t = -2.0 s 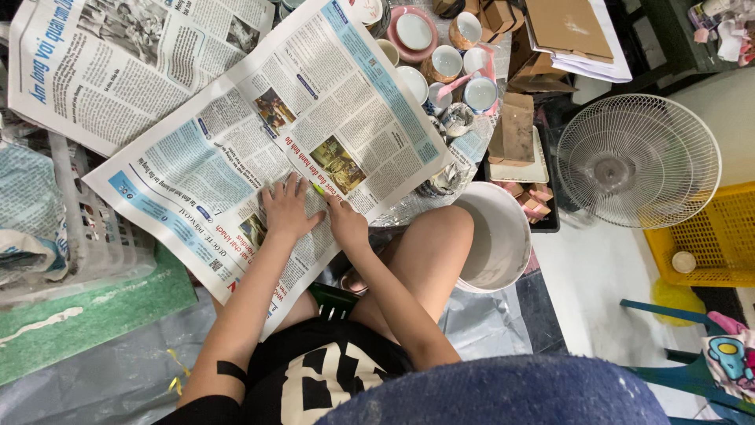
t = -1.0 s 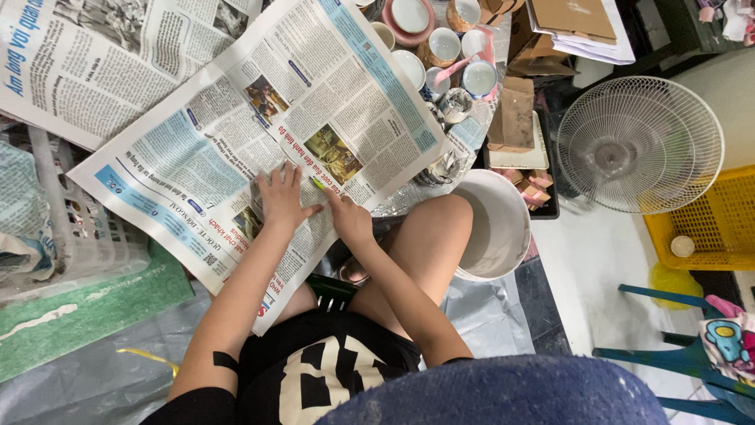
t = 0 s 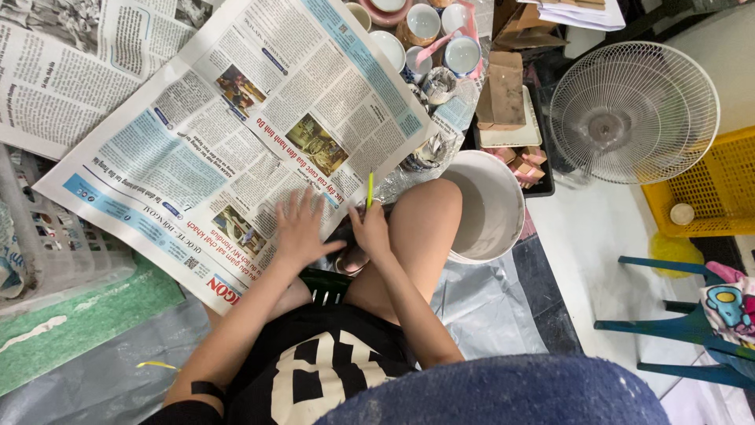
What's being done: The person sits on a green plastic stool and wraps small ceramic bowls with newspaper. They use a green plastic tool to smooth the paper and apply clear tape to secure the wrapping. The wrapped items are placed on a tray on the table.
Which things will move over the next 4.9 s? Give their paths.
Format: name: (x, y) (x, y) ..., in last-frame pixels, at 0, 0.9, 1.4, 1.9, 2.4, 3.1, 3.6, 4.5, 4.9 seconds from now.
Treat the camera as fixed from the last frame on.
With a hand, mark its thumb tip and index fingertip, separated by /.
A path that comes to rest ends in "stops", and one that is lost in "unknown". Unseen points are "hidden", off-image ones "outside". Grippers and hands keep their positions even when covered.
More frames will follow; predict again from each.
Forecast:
green utility knife: (370, 190) (367, 179) (349, 166) (349, 179) (320, 191) (316, 190) (325, 201) (337, 176) (344, 172)
newspaper section with red headline: (309, 92) (314, 93) (307, 78) (306, 68) (306, 68) (306, 68) (306, 68) (311, 72) (304, 76)
newspaper section with red SAIGON masthead: (177, 195) (184, 194) (173, 182) (171, 174) (167, 173) (166, 170) (165, 172) (180, 177) (176, 186)
left hand: (336, 242)/(316, 196) (319, 234)/(319, 207) (291, 212)/(295, 185) (300, 220)/(300, 177) (299, 202)/(300, 165) (298, 205)/(302, 172) (299, 206)/(303, 171) (313, 206)/(306, 186) (313, 206)/(307, 186)
right hand: (350, 208)/(367, 208) (346, 194)/(357, 194) (327, 186)/(334, 177) (343, 189)/(353, 189) (327, 205)/(330, 190) (322, 205)/(325, 193) (333, 216)/(335, 204) (325, 190)/(340, 189) (331, 184)/(343, 184)

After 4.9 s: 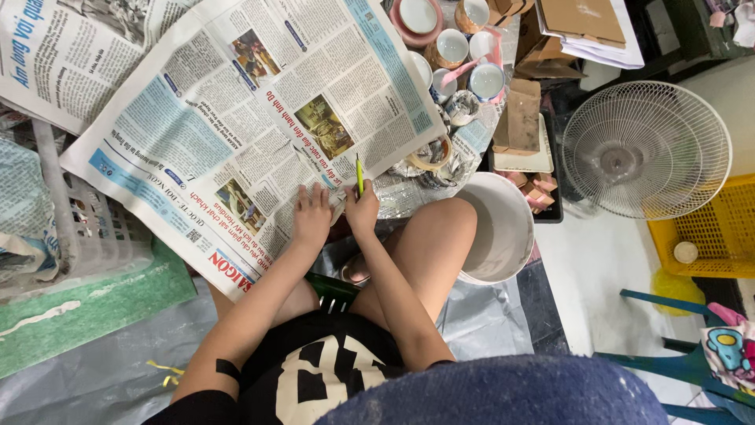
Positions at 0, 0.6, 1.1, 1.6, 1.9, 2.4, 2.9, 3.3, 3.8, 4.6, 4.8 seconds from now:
green utility knife: (360, 177) (358, 171) (366, 168) (373, 163) (381, 174) (414, 179) (447, 186) (433, 187) (348, 173) (322, 157) (325, 155)
newspaper section with red headline: (330, 83) (330, 81) (330, 81) (328, 80) (336, 84) (346, 100) (353, 109) (355, 114) (356, 104) (371, 109) (375, 112)
newspaper section with red SAIGON masthead: (198, 177) (200, 178) (203, 175) (202, 180) (203, 184) (203, 182) (186, 239) (223, 242) (219, 243) (191, 244) (186, 247)
left hand: (327, 208)/(322, 189) (338, 213)/(324, 191) (332, 209)/(325, 192) (333, 217)/(321, 196) (323, 233)/(321, 208) (266, 249)/(286, 238) (235, 300)/(242, 280) (268, 178)/(256, 150) (313, 209)/(309, 175) (302, 220)/(284, 185) (297, 225)/(281, 187)
right hand: (347, 188)/(358, 189) (340, 189)/(357, 187) (344, 183)/(359, 175) (354, 181)/(365, 179) (362, 189)/(375, 191) (389, 188)/(400, 188) (425, 194)/(432, 194) (412, 195)/(427, 197) (340, 184)/(352, 177) (307, 179)/(330, 161) (310, 178)/(333, 160)

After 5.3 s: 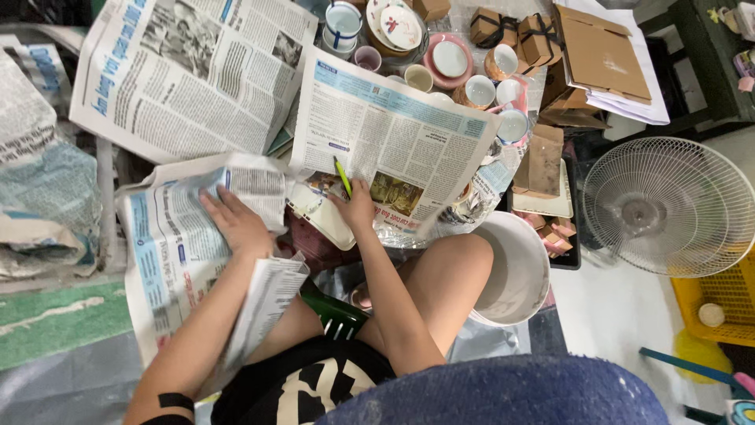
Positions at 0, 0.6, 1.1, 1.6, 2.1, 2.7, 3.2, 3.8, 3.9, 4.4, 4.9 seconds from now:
green utility knife: (343, 177) (339, 184) (337, 183) (324, 174) (308, 164) (338, 141) (375, 137) (365, 193) (333, 193) (424, 175) (469, 219)
newspaper section with red headline: (389, 142) (387, 145) (394, 146) (394, 145) (401, 158) (392, 152) (377, 140) (374, 149) (366, 151) (355, 155) (373, 173)
newspaper section with red SAIGON masthead: (206, 254) (229, 258) (251, 208) (251, 208) (255, 236) (282, 245) (282, 231) (168, 53) (169, 62) (203, 64) (201, 78)
newspaper with blue headline: (195, 73) (195, 73) (198, 53) (211, 48) (197, 65) (197, 65) (197, 65) hidden hidden hidden hidden
left hand: (277, 231)/(234, 191) (253, 182)/(236, 153) (197, 110)/(192, 111) (163, 93)/(150, 80) (242, 164)/(199, 173) (307, 162)/(300, 153) (255, 128)/(240, 127) outside/(17, 24) (7, 66)/(27, 40) (148, 145)/(122, 124) (302, 202)/(282, 166)
right hand: (328, 197)/(351, 181) (328, 202)/(345, 195) (331, 202)/(343, 195) (342, 199)/(347, 193) (300, 177)/(310, 154) (326, 152)/(328, 150) (366, 148)/(365, 151) (340, 204)/(344, 197) (317, 207)/(320, 190) (411, 185)/(433, 173) (451, 225)/(450, 222)

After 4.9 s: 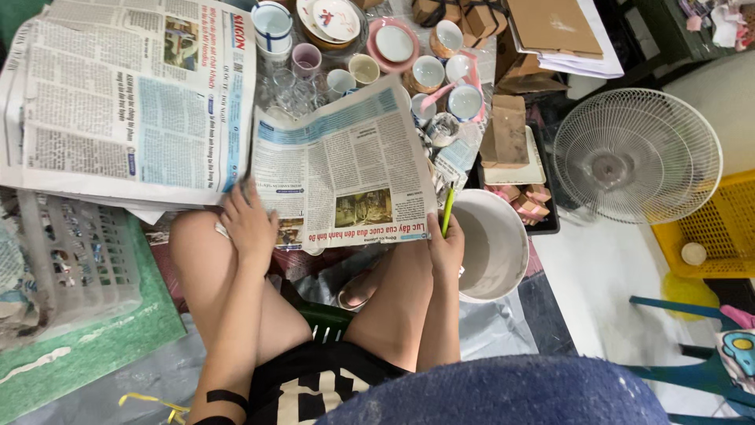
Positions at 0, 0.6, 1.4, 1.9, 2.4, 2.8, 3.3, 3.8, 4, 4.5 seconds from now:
green utility knife: (448, 209) (435, 223) (368, 236) (369, 236) (368, 242) (365, 247) (342, 217) (275, 180) (277, 181) (283, 169)
newspaper section with red headline: (344, 175) (334, 203) (302, 214) (307, 211) (300, 214) (303, 212) (298, 209) (322, 216) (325, 216) (323, 223)
left hand: (277, 215)/(250, 181) (258, 225)/(250, 215) (332, 227)/(334, 219) (317, 247)/(308, 221) (310, 244)/(277, 221) (312, 241)/(276, 218) (316, 244)/(281, 217) (317, 259)/(298, 224) (316, 257)/(299, 225) (285, 253)/(277, 256)
right hand: (432, 217)/(430, 214) (419, 230)/(419, 228) (358, 249)/(359, 240) (351, 250)/(364, 249) (356, 255)/(367, 253) (355, 262)/(366, 251) (337, 233)/(343, 227) (268, 209)/(281, 195) (266, 207)/(283, 194) (260, 193)/(298, 178)

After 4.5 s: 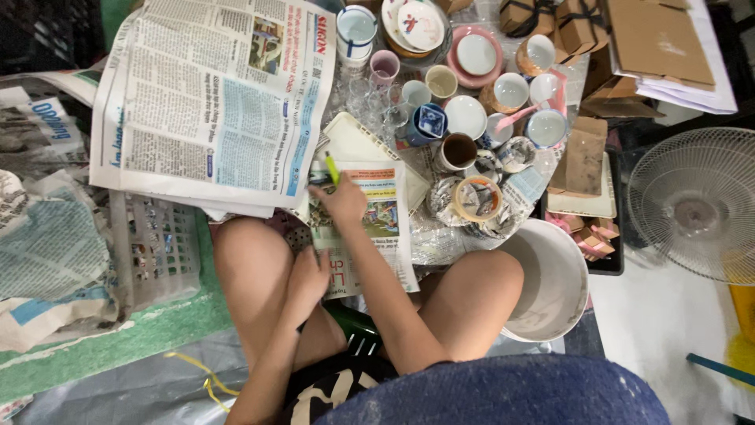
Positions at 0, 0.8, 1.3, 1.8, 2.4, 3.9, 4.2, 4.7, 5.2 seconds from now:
green utility knife: (332, 169) (341, 191) (351, 176) (377, 216) (395, 243) (440, 204) (389, 170) (359, 250) (405, 253)
newspaper section with red headline: (363, 227) (367, 222) (360, 227) (352, 208) (344, 202) (326, 240) (316, 230) (265, 248) (309, 228)
left hand: (323, 251)/(314, 253) (324, 242)/(316, 243) (322, 262)/(316, 269) (321, 236)/(318, 238) (370, 267)/(366, 236) (340, 190)/(343, 180) (330, 147)/(323, 139) (225, 183)/(212, 183) (245, 175)/(234, 177)
right hand: (307, 190)/(344, 179) (333, 184)/(320, 186) (344, 166)/(338, 154) (358, 224)/(357, 216) (378, 249)/(377, 253) (435, 206)/(433, 190) (393, 182)/(397, 161) (349, 251)/(350, 253) (379, 254)/(391, 247)

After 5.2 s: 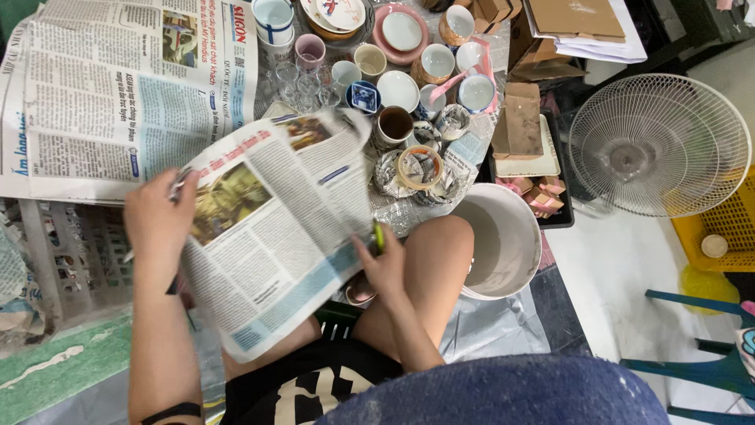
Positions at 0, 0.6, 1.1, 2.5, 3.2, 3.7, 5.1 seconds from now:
green utility knife: (379, 236) (322, 238) (309, 189) (290, 183) (298, 193) (305, 199) (291, 187)
newspaper section with red headline: (277, 224) (305, 230) (315, 231) (319, 233) (317, 232) (316, 234) (298, 225)
left hand: (199, 178)/(188, 181) (254, 181)/(243, 180) (274, 197)/(275, 179) (283, 196)/(272, 169) (285, 197)/(271, 167) (287, 195)/(268, 165) (277, 161)/(264, 158)
right hand: (353, 241)/(364, 232) (319, 247)/(321, 230) (311, 201)/(311, 183) (298, 199)/(293, 182) (312, 214)/(304, 195) (319, 221)/(312, 202) (311, 209)/(301, 190)

